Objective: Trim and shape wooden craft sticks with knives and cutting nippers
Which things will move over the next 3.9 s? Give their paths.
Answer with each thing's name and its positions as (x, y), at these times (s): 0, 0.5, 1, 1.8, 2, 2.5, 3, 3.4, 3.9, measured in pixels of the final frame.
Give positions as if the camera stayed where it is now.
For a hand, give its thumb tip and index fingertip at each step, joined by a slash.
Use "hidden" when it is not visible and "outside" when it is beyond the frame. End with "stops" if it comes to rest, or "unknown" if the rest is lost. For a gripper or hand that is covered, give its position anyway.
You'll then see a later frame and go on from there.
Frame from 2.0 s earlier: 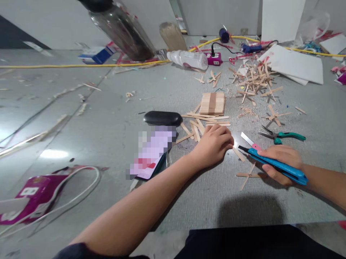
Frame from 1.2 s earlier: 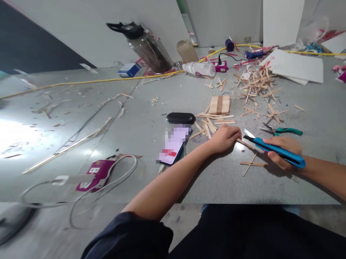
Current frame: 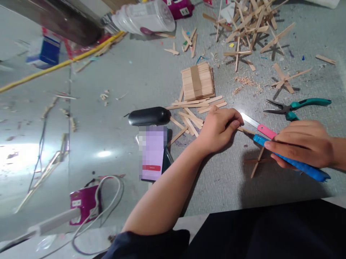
left hand: (238, 122)/(240, 125) (239, 123)/(241, 127) (240, 124)/(235, 132) stops

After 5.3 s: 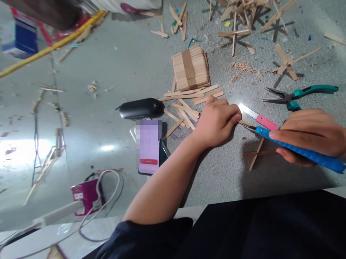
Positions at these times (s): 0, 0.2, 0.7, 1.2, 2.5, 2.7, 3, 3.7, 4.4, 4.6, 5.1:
blue utility knife: (297, 149) (291, 151) (285, 155) (287, 154) (290, 151) (291, 149) (292, 151) (293, 154) (295, 154) (292, 153) (289, 156)
wooden craft stick: (247, 124) (246, 123) (247, 124) (247, 124) (246, 124) (246, 124) (246, 124) (246, 125) (247, 125) (246, 124) (241, 132)
left hand: (240, 115)/(233, 123) (240, 115)/(234, 123) (240, 115)/(233, 123) (239, 115)/(234, 122) (239, 115)/(234, 122) (240, 115)/(234, 122) (240, 115)/(233, 123) (241, 116)/(233, 124) (241, 115)/(233, 123) (238, 113)/(235, 118) (240, 115)/(239, 114)
right hand: (276, 145)/(268, 139) (271, 144)/(262, 141) (271, 150)/(261, 147) (273, 149)/(262, 146) (270, 143)/(264, 143) (272, 142)/(263, 137) (272, 144)/(262, 140) (274, 146)/(263, 143) (274, 143)/(269, 147) (273, 146)/(264, 142) (272, 152)/(263, 150)

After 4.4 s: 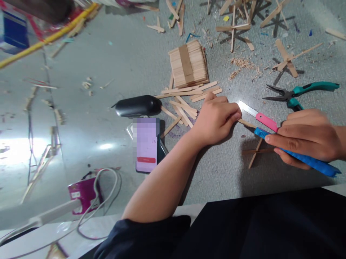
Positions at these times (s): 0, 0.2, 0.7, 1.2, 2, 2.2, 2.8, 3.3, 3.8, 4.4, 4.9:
blue utility knife: (294, 153) (292, 151) (288, 154) (287, 147) stops
wooden craft stick: (246, 123) (245, 122) (240, 130) (240, 119) (240, 119) (241, 119) (242, 114) (242, 120) (243, 119) (246, 120) (244, 105)
pink-handled knife: (258, 116) (258, 116) (258, 116) (258, 116) (258, 116) (258, 116) (258, 116) (258, 116) (258, 116) (258, 116) (263, 109)
left hand: (240, 113)/(232, 121) (237, 111)/(235, 116) (239, 113)/(238, 112) (246, 137)/(252, 104) (252, 136)/(250, 110) (253, 136)/(250, 109) (252, 135)/(251, 99) (237, 123)/(249, 109) (230, 120)/(248, 110) (231, 120)/(242, 117) (237, 113)/(241, 114)
right hand: (273, 141)/(268, 145) (272, 144)/(264, 140) (271, 150)/(262, 148) (270, 141)/(260, 136) (269, 144)/(261, 137) (269, 144)/(261, 138) (269, 143)/(260, 136) (268, 142)/(260, 136) (267, 142)/(261, 136) (268, 144)/(262, 138) (267, 145)/(261, 138)

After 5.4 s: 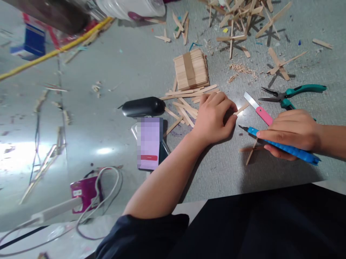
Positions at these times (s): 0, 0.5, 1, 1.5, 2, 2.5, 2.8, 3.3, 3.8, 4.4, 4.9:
blue utility knife: (281, 145) (282, 146) (284, 146) (281, 144) (274, 144) (274, 143) stops
wooden craft stick: (241, 109) (245, 116) (241, 121) stops
right hand: (264, 144)/(258, 138) (265, 146)/(258, 140) (266, 145)/(258, 141) (264, 143)/(255, 139) (261, 140)/(251, 142) (261, 140)/(251, 141) (262, 141)/(252, 142) (261, 138)/(254, 134) (262, 139)/(252, 138) (263, 139)/(251, 138) (261, 138)/(251, 134)

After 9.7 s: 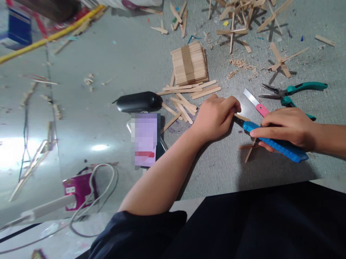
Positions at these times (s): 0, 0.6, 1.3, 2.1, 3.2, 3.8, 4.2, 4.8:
blue utility knife: (272, 141) (272, 141) (271, 142) (271, 141) (275, 137) (273, 142) (276, 142) (286, 142)
left hand: (231, 109)/(238, 112) (231, 109)/(238, 111) (230, 109)/(237, 112) (231, 108)/(238, 110) (231, 106)/(237, 105) stops

